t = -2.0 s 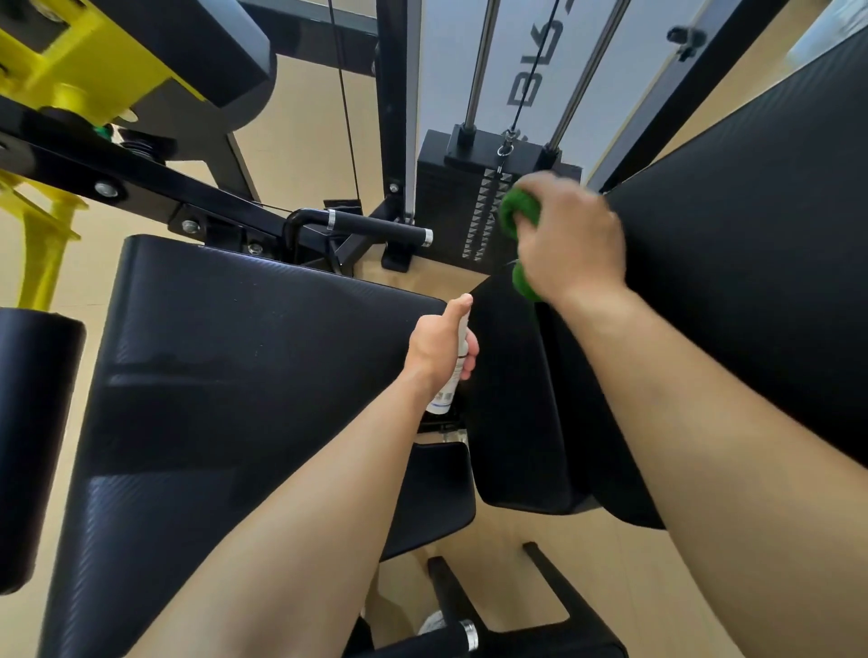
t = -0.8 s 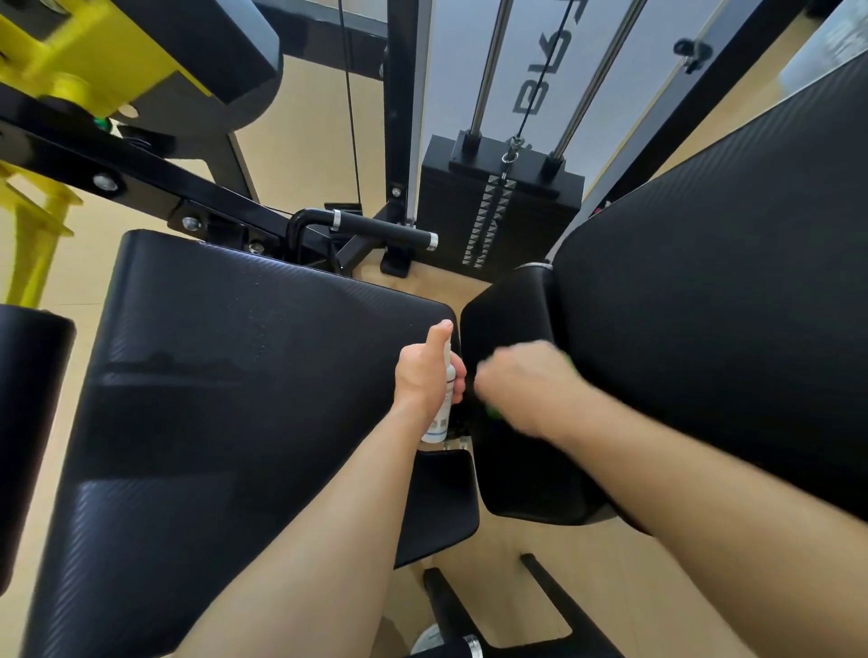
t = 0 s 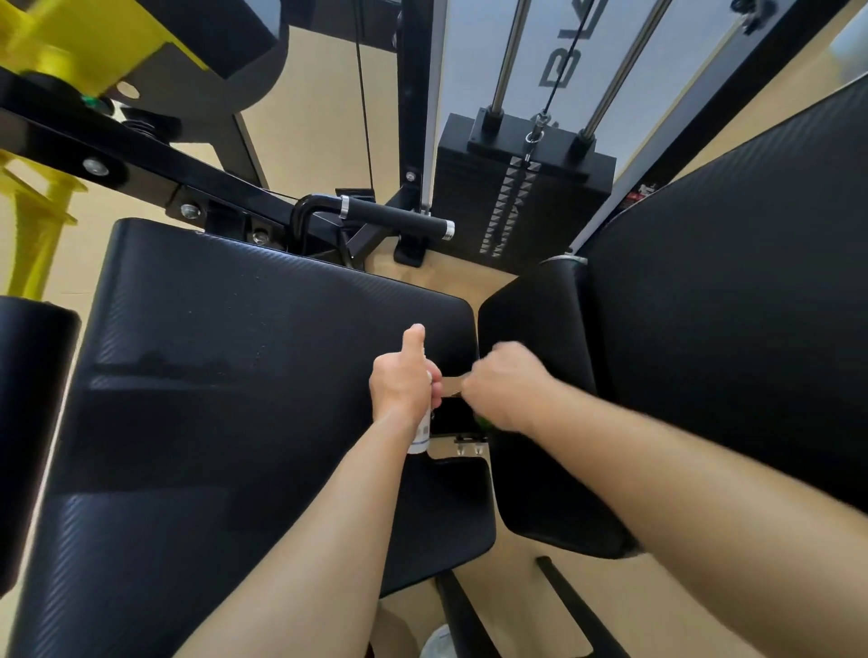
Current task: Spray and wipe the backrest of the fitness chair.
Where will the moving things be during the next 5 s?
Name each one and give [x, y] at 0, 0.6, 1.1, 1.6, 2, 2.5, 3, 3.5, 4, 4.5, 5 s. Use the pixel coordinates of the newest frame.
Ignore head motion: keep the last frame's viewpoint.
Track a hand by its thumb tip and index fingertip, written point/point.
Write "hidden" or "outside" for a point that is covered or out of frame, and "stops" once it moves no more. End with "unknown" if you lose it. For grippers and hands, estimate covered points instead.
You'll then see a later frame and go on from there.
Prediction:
small white spray bottle: [425, 414] [451, 429] [505, 490] [453, 527] [465, 514] [450, 509] [431, 508] [442, 522] [545, 588] [570, 606] [486, 577]
green cleaning cloth: [484, 421] [535, 343] [564, 336] [544, 373] [562, 455] [503, 382] [483, 385] [516, 409] outside outside [556, 547]
left hand: [414, 329]/[439, 376] [455, 348]/[471, 406] [526, 417]/[526, 488] [470, 431]/[476, 509] [486, 424]/[488, 499] [466, 423]/[470, 488] [440, 418]/[452, 480] [453, 430]/[463, 498] [573, 540]/[547, 606] [618, 603]/[562, 623] [520, 563]/[497, 607]
right hand: [480, 394]/[484, 396] [536, 330]/[517, 323] [571, 329]/[542, 311] [553, 372]/[549, 366] [588, 464]/[550, 447] [504, 391]/[498, 381] [490, 410]/[492, 407] [533, 437]/[533, 437] [610, 629]/[616, 592] [670, 645]/[683, 654] [599, 553]/[597, 530]

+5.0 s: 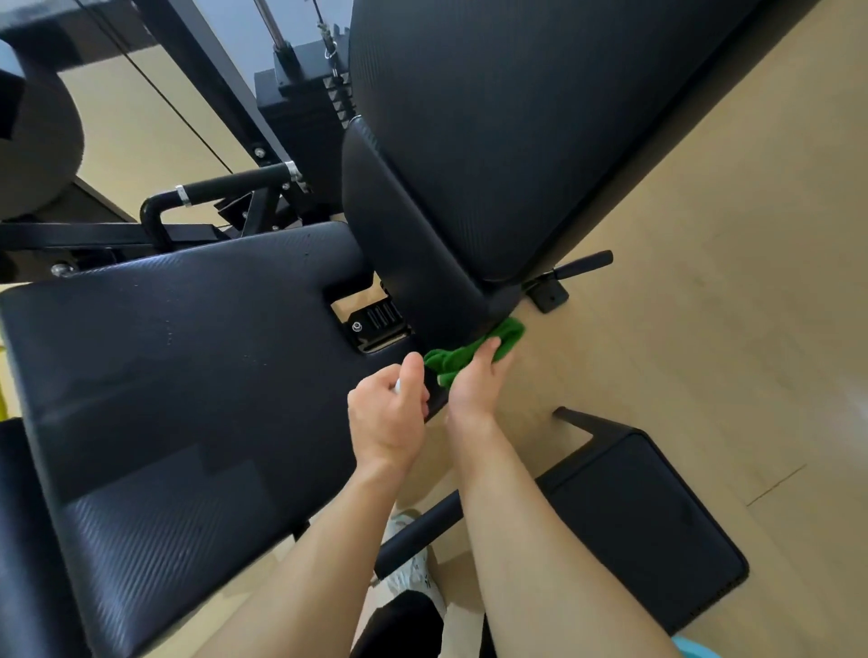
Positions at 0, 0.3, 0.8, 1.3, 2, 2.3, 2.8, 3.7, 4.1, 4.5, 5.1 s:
small white spray bottle: [399, 387] [395, 391] [425, 399] [451, 407] [406, 402] [397, 407] [381, 402] [368, 374] [300, 226] [295, 170] [264, 178]
green cleaning cloth: [472, 351] [500, 306] [468, 356] [525, 427] [459, 370] [452, 362] [484, 327] [395, 322] [296, 17] outside [295, 113]
left hand: [412, 360]/[426, 407] [409, 364]/[426, 414] [434, 399]/[443, 440] [465, 390]/[453, 425] [419, 378]/[422, 423] [411, 382]/[419, 426] [393, 376]/[407, 421] [347, 289]/[383, 332] [301, 155]/[315, 207] [313, 108]/[309, 158] [279, 115]/[279, 162]
right hand: [497, 333]/[502, 323] [502, 301]/[534, 284] [493, 340]/[483, 337] [537, 415]/[531, 416] [479, 362]/[459, 352] [479, 334]/[468, 324] [500, 329]/[516, 327] [393, 261]/[362, 290] outside outside [305, 96]/[307, 105]

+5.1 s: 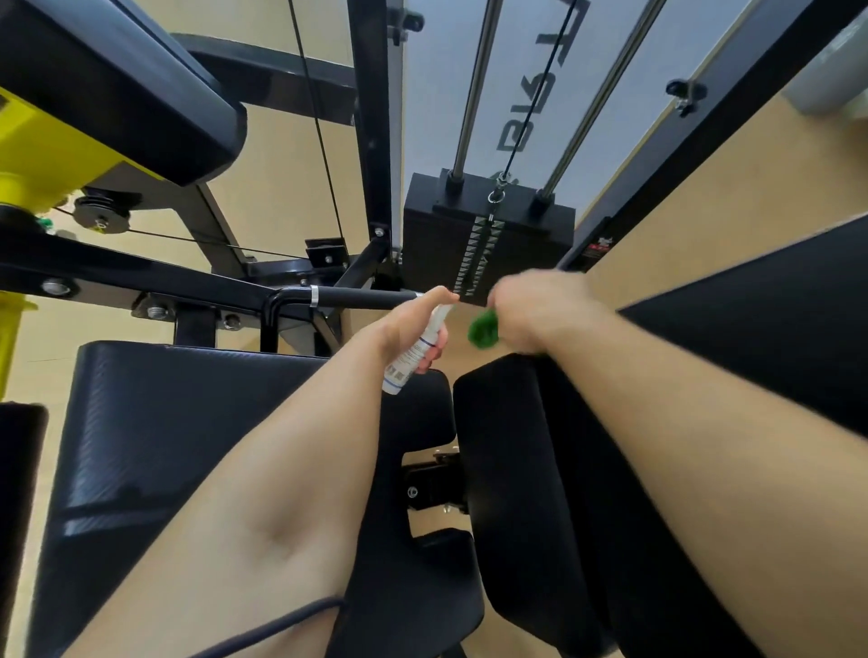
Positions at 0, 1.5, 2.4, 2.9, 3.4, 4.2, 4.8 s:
small white spray bottle: [415, 350] [425, 368] [405, 348] [417, 371] [446, 381] [431, 411] [415, 455]
green cleaning cloth: [484, 328] [576, 294] [455, 393] [508, 350] [587, 296] [488, 363] [505, 351]
left hand: [456, 297]/[438, 347] [464, 339]/[442, 371] [419, 288]/[426, 325] [433, 303]/[441, 345] [477, 329]/[470, 372] [421, 337]/[443, 373] [406, 374]/[429, 414]
right hand: [507, 330]/[496, 318] [534, 277]/[524, 275] [454, 384]/[459, 374] [458, 395]/[453, 369] [571, 311]/[574, 285] [486, 361]/[496, 336] [453, 406]/[453, 399]

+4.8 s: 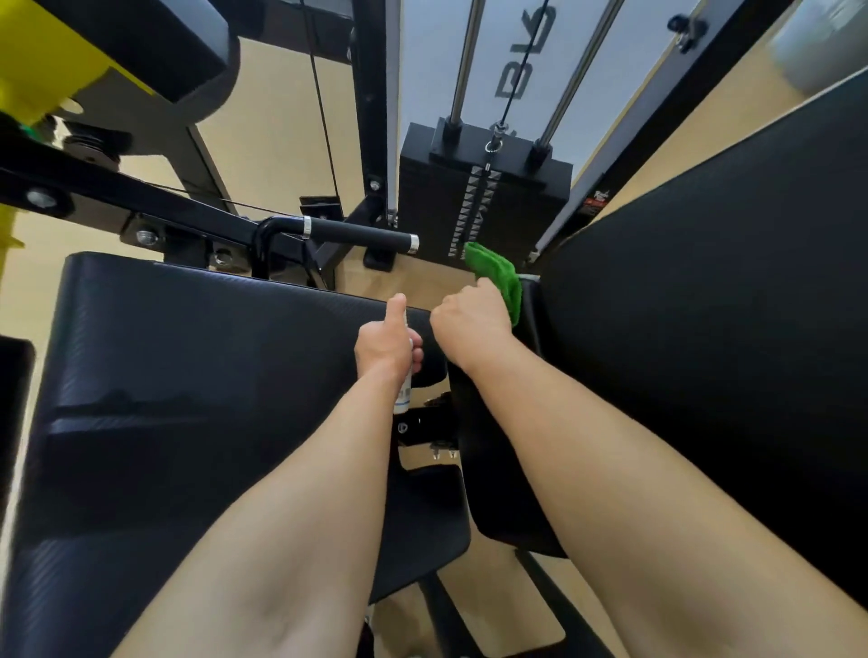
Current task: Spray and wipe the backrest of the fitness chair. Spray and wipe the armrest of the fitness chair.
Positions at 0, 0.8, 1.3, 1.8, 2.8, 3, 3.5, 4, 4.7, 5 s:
small white spray bottle: [406, 380] outside outside outside outside outside outside outside outside outside
green cleaning cloth: [496, 278] outside outside outside outside outside outside outside outside outside
left hand: [397, 300]/[420, 341] [350, 587]/outside outside outside outside outside outside outside outside outside
right hand: [444, 331]/[445, 328] outside outside outside outside outside outside outside outside/[429, 654] outside

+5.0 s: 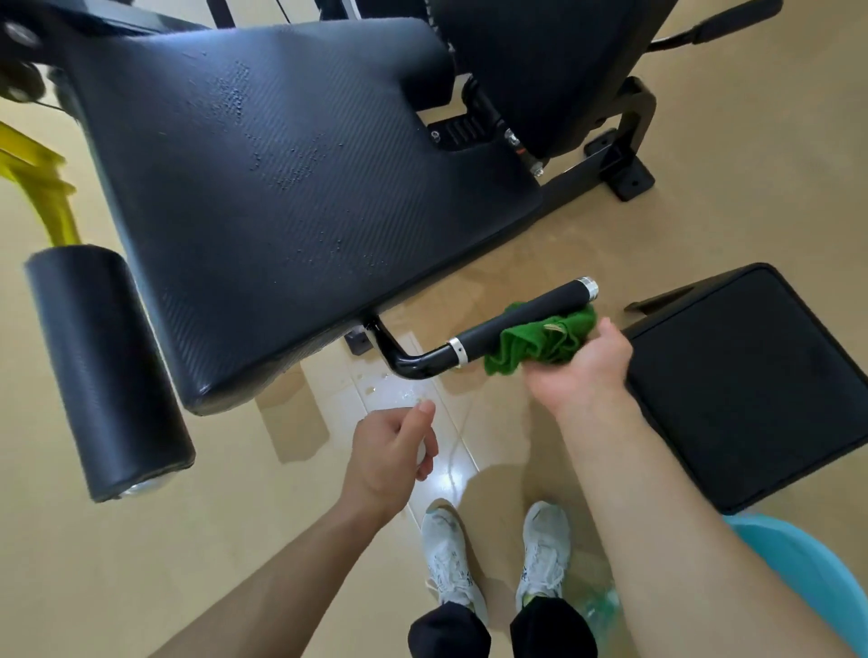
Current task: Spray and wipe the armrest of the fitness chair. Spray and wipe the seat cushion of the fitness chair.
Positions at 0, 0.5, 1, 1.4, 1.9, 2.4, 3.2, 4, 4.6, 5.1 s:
small white spray bottle: [420, 452] [412, 390] [416, 237] [406, 165] [416, 168] [478, 226] [409, 198] [364, 263] [296, 232] [230, 209]
green cleaning cloth: [540, 339] [593, 324] [544, 196] [496, 113] [517, 147] [565, 206] [494, 163] [489, 211] [368, 251] [340, 257]
left hand: [426, 403]/[435, 460] [407, 288]/[440, 370] [370, 154]/[408, 192] [357, 83]/[408, 117] [405, 88]/[430, 136] [487, 162]/[499, 201] [393, 115]/[421, 169] [351, 150]/[381, 206] [257, 151]/[308, 213] [178, 139]/[249, 187]
right hand: [586, 314]/[552, 302] [626, 282]/[602, 298] [573, 158]/[515, 147] [519, 76]/[466, 76] [534, 122]/[495, 125] [585, 183]/[562, 189] [483, 189]/[500, 148] [501, 237]/[484, 187] [360, 288]/[329, 263] [339, 291]/[295, 262]

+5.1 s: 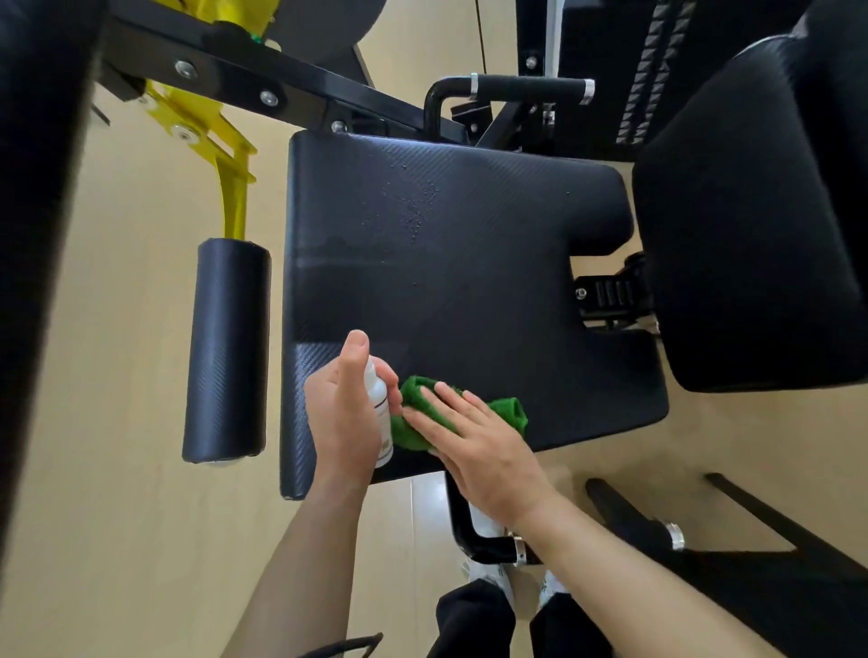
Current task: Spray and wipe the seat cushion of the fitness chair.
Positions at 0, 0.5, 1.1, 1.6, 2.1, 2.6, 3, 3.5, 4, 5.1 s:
small white spray bottle: [378, 411] [350, 462] [326, 493] [308, 518] [260, 473] [327, 393] [430, 309] [538, 279] [479, 262] [476, 214]
green cleaning cloth: [448, 414] [412, 415] [464, 331] [387, 339] [340, 365] [399, 359] [490, 254] [601, 313] [612, 282] [510, 229]
left hand: [361, 333]/[400, 390] [336, 377]/[371, 439] [351, 449]/[382, 498] [280, 438]/[322, 488] [229, 389]/[274, 431] [295, 307]/[339, 360] [410, 229]/[443, 284] [573, 180]/[572, 237] [484, 165]/[504, 215] [448, 111]/[482, 167]
right hand: [435, 443]/[409, 408] [402, 447]/[366, 415] [471, 352]/[463, 307] [374, 366]/[358, 325] [340, 398]/[313, 366] [403, 388]/[374, 356] [489, 281]/[482, 241] [592, 334]/[611, 287] [605, 290]/[621, 252] [499, 252]/[489, 208]

